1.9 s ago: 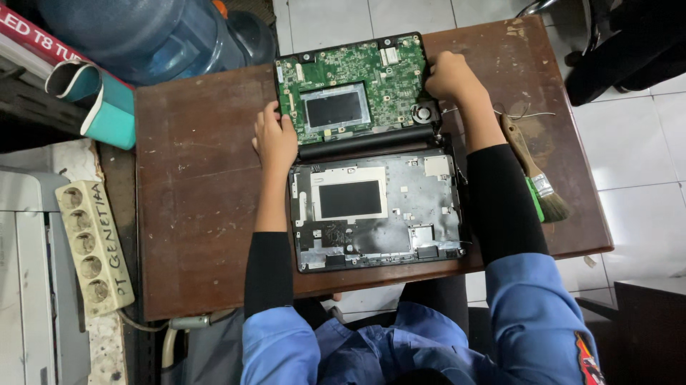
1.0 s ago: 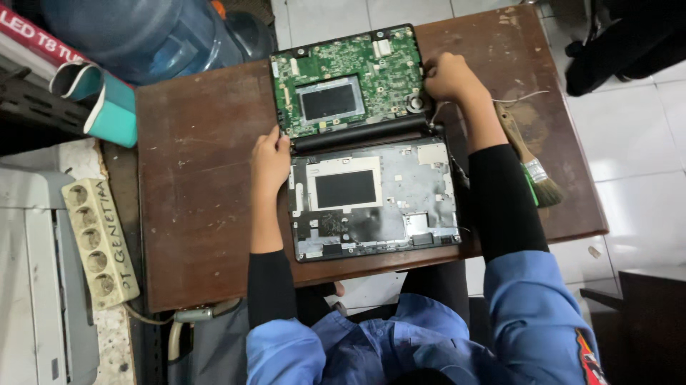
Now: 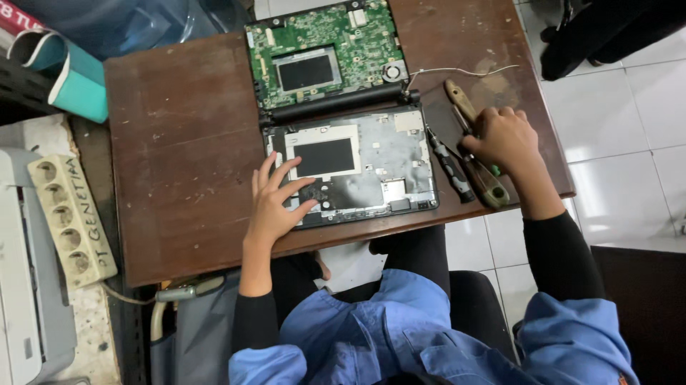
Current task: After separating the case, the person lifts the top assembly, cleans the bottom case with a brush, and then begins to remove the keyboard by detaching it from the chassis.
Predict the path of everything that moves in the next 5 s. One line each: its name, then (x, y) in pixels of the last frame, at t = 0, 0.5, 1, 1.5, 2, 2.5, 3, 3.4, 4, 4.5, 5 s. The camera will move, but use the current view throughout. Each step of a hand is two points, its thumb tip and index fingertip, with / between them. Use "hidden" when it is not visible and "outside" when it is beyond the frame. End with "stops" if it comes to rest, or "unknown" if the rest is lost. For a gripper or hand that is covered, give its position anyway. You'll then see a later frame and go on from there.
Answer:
wooden-handled paintbrush: (469, 115) (511, 99) (307, 112) (566, 69) (470, 113) (526, 80) (288, 98) (306, 88) (531, 104) (471, 119) (357, 90)
left hand: (317, 208)/(315, 188) (286, 177)/(276, 154) (289, 187)/(280, 166) (291, 184)/(280, 163) (294, 187)/(282, 165) (289, 188)/(278, 176) (287, 188)/(285, 158) stops
right hand: (466, 147)/(486, 132) (506, 113)/(506, 111) (298, 122)/(293, 119) (534, 77)/(546, 90) (466, 135)/(483, 135) (509, 82)/(520, 111) (276, 111)/(279, 115) (298, 105)/(307, 112) (512, 112)/(524, 117) (462, 138)/(472, 140) (345, 90)/(337, 98)

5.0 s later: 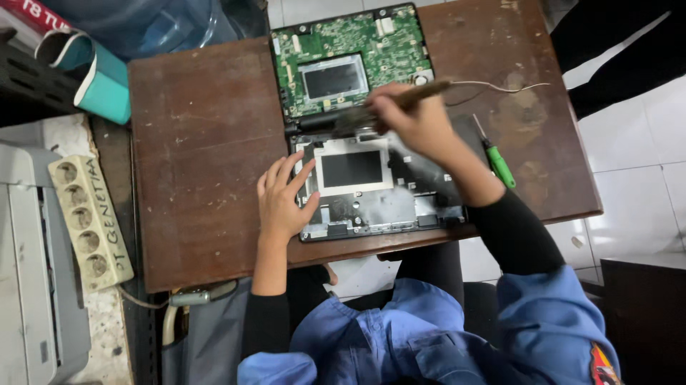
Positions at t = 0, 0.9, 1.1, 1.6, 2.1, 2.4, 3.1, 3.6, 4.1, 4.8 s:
wooden-handled paintbrush: (392, 104) (479, 79) (477, 88) (486, 86) (505, 94) (482, 118) (464, 116) (459, 91) (494, 80) (494, 97)
right hand: (383, 104)/(373, 111) (463, 83)/(456, 97) (466, 102)/(470, 115) (477, 90)/(473, 107) (492, 93)/(492, 113) (479, 112)/(477, 121) (459, 113)/(448, 112) (443, 105)/(436, 76) (472, 87)/(469, 69) (479, 105)/(471, 86)

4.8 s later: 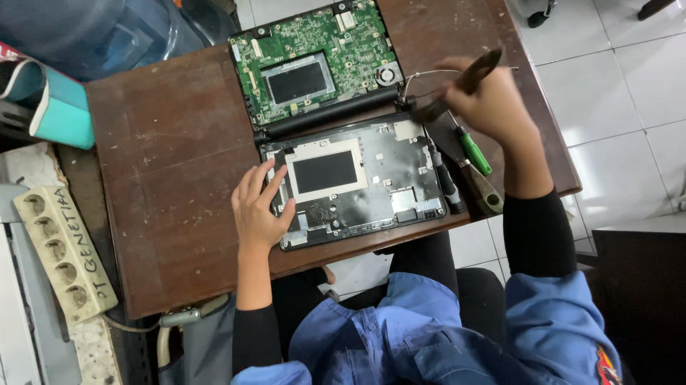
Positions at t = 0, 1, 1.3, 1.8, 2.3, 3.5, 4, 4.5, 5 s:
wooden-handled paintbrush: (459, 88) (457, 212) (516, 227) (503, 253) (446, 267) (450, 224) (533, 236) (517, 252) (351, 298)
green-handled screwdriver: (469, 147) (469, 147) (469, 147) (469, 147) (487, 138) (511, 125) stops
right hand: (445, 97)/(434, 78) (451, 217)/(440, 206) (483, 229)/(469, 222) (478, 255)/(472, 249) (431, 266)/(425, 264) (436, 220)/(432, 221) (508, 222)/(491, 227) (496, 242)/(478, 233) (336, 294)/(330, 285)

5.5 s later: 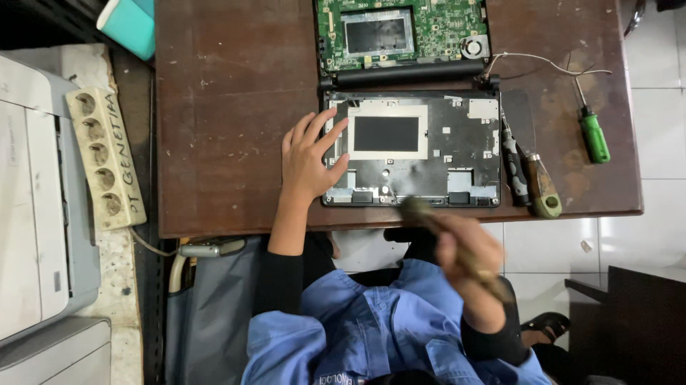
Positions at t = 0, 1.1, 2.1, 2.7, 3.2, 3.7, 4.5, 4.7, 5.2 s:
wooden-handled paintbrush: (456, 248) (472, 241) (404, 200) (368, 189) (382, 181) (532, 143) (570, 161) (577, 160) (598, 179)
left hand: (348, 163)/(348, 129) (347, 164)/(345, 128) (317, 187)/(317, 185) (320, 205)/(318, 209) (323, 204)/(320, 207) (338, 165)/(329, 160) (341, 155)/(336, 158) (333, 165)/(328, 138) (349, 163)/(360, 142)
right hand: (438, 238)/(430, 226) (456, 234)/(447, 221) (370, 197)/(371, 203) (335, 189)/(340, 197) (362, 174)/(365, 180) (539, 123)/(511, 136) (580, 146)/(562, 154) (596, 148)/(576, 155) (613, 152)/(596, 151)

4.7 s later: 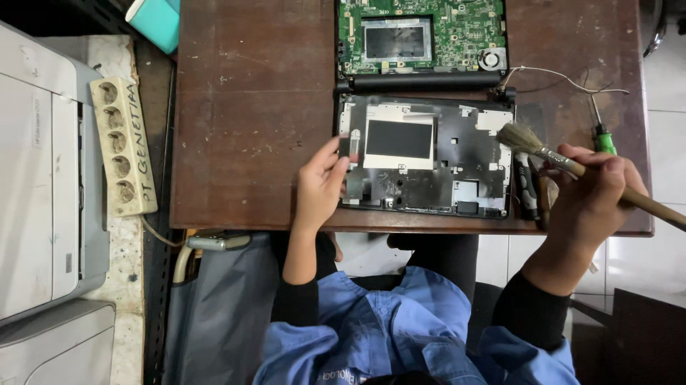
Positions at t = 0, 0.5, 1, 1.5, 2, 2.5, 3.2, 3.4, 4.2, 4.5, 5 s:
wooden-handled paintbrush: (592, 176) (612, 197) (497, 137) (533, 131) (477, 125) (529, 189) (583, 209) (618, 206) (432, 107) (448, 94) (375, 102)
black cut-out insulating sheet: (439, 171) (442, 172) (443, 171) (452, 163) (405, 186) (399, 188) (388, 137) (388, 137) (381, 136) (385, 132) (261, 135)
left hand: (346, 166)/(343, 139) (362, 165)/(374, 145) (374, 175)/(366, 137) (378, 168)/(371, 130) (328, 191)/(332, 174) (315, 198)/(319, 194) (406, 218)/(415, 213) (409, 233)/(415, 217) (375, 177)/(374, 169) (371, 178)/(372, 176) (254, 182)/(244, 180)
right hand: (612, 166)/(591, 172) (629, 171)/(611, 169) (495, 162)/(507, 142) (518, 145)/(523, 136) (488, 149)/(488, 143) (536, 184)/(525, 183) (604, 208)/(589, 207) (621, 190)/(615, 188) (431, 123)/(437, 98) (439, 114)/(447, 107) (370, 119)/(365, 115)

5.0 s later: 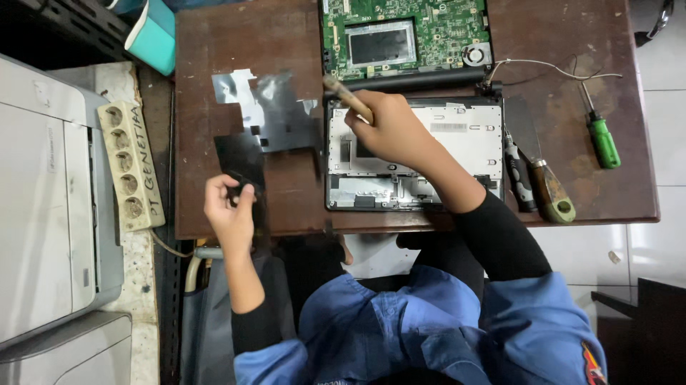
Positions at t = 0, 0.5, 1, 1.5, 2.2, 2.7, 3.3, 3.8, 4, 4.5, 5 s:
wooden-handled paintbrush: (359, 108) (588, 113) (574, 134) (451, 119) (386, 161) (361, 96) (372, 88) (506, 65) (476, 78) (528, 67) (554, 68)
black cut-out insulating sheet: (255, 148) (268, 146) stops
left hand: (252, 192)/(242, 191) (257, 177)/(236, 158) (287, 177)/(261, 153) (373, 222)/(340, 172) (375, 223)/(342, 179) stops
right hand: (355, 125)/(351, 121) (560, 97)/(550, 96) (567, 126)/(553, 128) (421, 121)/(419, 115) (364, 161)/(360, 171) (352, 104)/(350, 107) (359, 103)/(359, 105) (498, 86)/(497, 94) (462, 89)/(459, 100) (511, 81)/(505, 91) (541, 79)/(536, 98)

